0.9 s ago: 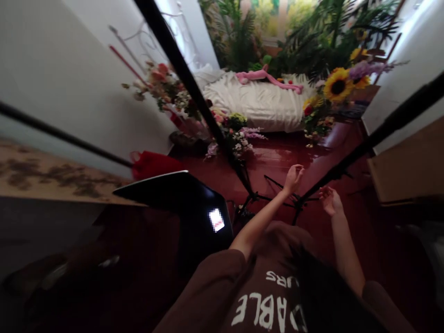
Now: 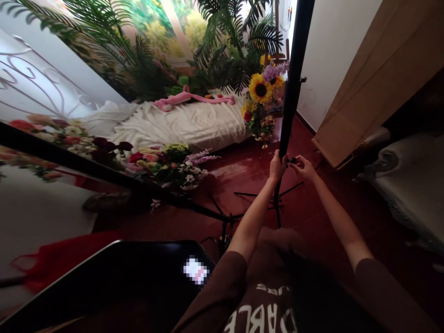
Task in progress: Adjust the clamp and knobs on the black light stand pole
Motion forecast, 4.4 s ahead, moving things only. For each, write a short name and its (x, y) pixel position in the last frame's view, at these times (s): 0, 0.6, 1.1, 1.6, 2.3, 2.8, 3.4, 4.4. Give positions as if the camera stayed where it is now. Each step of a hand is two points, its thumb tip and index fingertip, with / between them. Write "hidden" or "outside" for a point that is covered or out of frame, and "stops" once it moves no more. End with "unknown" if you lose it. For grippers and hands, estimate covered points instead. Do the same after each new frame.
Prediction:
black light stand pole: (118, 180) (118, 180) (118, 180) (118, 180) (118, 180) (118, 180) (118, 180) (88, 153)
black light stand pole: (289, 111) (289, 110) (287, 112) (286, 120) (286, 121) (286, 122) (235, 174) (235, 174)
left hand: (286, 155)/(283, 153) (287, 156)/(283, 153) (288, 156)/(282, 152) (285, 156)/(280, 148) (284, 156)/(282, 152) (285, 155)/(282, 153) (206, 196)/(219, 193) (168, 192)/(166, 188)
right hand: (290, 164)/(293, 163) (284, 123)/(305, 92) (277, 110)/(288, 89) (275, 141)/(277, 130) (291, 160)/(292, 164) (291, 156)/(292, 164) (276, 187)/(271, 190) (181, 192)/(181, 201)

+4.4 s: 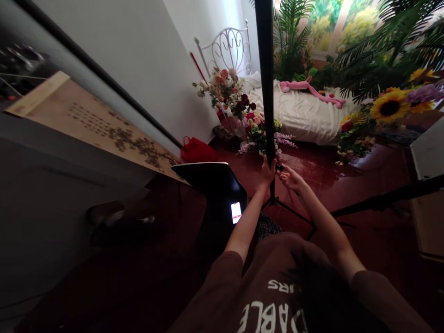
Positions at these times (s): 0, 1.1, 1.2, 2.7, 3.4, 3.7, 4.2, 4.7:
black light stand pole: (268, 111) (264, 99) (265, 99) (268, 112) (269, 114) (272, 125) stops
black light stand pole: (385, 199) (385, 199) (385, 199) (385, 199) (385, 199) (385, 199) outside outside
right hand: (282, 164)/(279, 170) (263, 149)/(267, 146) (262, 140)/(266, 136) (279, 168)/(281, 169) (306, 196)/(303, 191) (349, 227)/(351, 222) (389, 221)/(379, 217) (399, 211)/(400, 210)

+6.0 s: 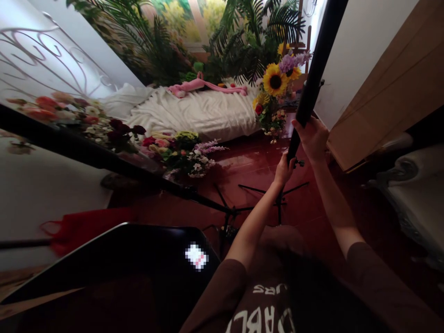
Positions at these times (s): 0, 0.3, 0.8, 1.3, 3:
black light stand pole: (114, 163) (114, 163) (114, 163) (114, 163) (74, 138)
black light stand pole: (305, 109) (304, 111) (302, 117) (301, 117) (291, 156)
left hand: (294, 159)/(291, 152) (293, 159)/(291, 152) (293, 159)/(291, 153) (294, 159)/(291, 153) (169, 190)/(173, 183)
right hand: (295, 121)/(297, 118) (300, 136)/(300, 128) (302, 166)/(303, 161) (303, 158)/(302, 168) (221, 197)/(218, 197)

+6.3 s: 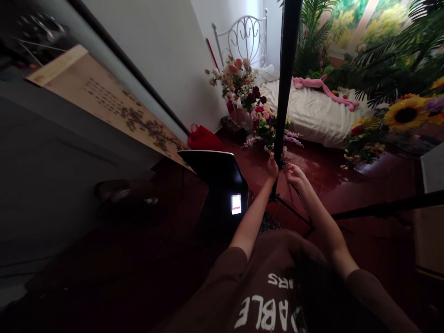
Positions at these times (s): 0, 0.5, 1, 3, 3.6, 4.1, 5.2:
black light stand pole: (282, 106) (283, 110) (293, 126) stops
black light stand pole: (388, 206) (388, 206) (388, 206) outside outside outside (391, 205)
right hand: (286, 164)/(288, 164) (308, 188)/(307, 185) (372, 225)/(370, 223) outside (422, 214)/outside (412, 225)/(402, 222) (353, 218)/(350, 211)

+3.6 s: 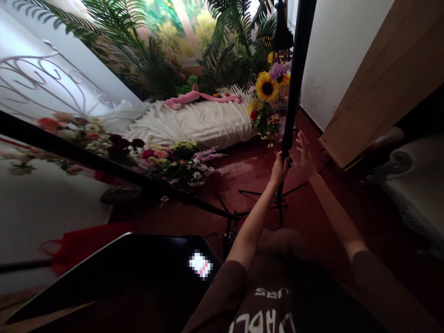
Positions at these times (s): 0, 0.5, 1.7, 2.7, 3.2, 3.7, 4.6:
black light stand pole: (121, 172) (121, 172) (121, 172) (66, 154) (64, 157) (32, 153) (53, 151)
black light stand pole: (291, 111) (291, 111) (276, 160) stops
left hand: (288, 158)/(285, 152) (288, 158)/(285, 152) (202, 215)/(202, 214) (175, 196)/(174, 191) (174, 197)/(174, 191) unknown
right hand: (289, 152)/(297, 134) (297, 161)/(295, 162) (278, 183)/(271, 181) (191, 193)/(186, 198) (185, 190)/(182, 190) (139, 196)/(150, 189) (189, 197)/(180, 195)

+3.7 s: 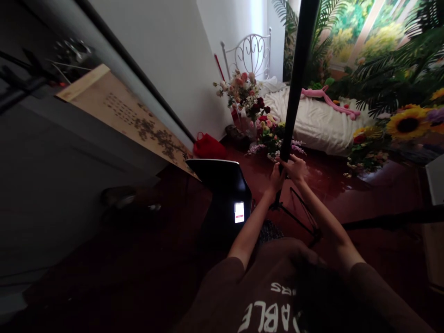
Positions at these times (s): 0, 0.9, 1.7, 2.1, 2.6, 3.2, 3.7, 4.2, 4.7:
black light stand pole: (292, 111) (292, 113) (291, 115) (290, 118) (289, 134) stops
black light stand pole: (399, 218) (399, 218) (399, 218) (399, 218) (399, 218) outside outside outside outside
right hand: (279, 156)/(282, 155) (297, 179)/(293, 172) (290, 173)/(291, 175) (292, 175)/(291, 178) (325, 220)/(322, 219) (400, 240)/(389, 235) (419, 230)/(403, 231) (413, 235)/(414, 234) (429, 245)/(421, 235)

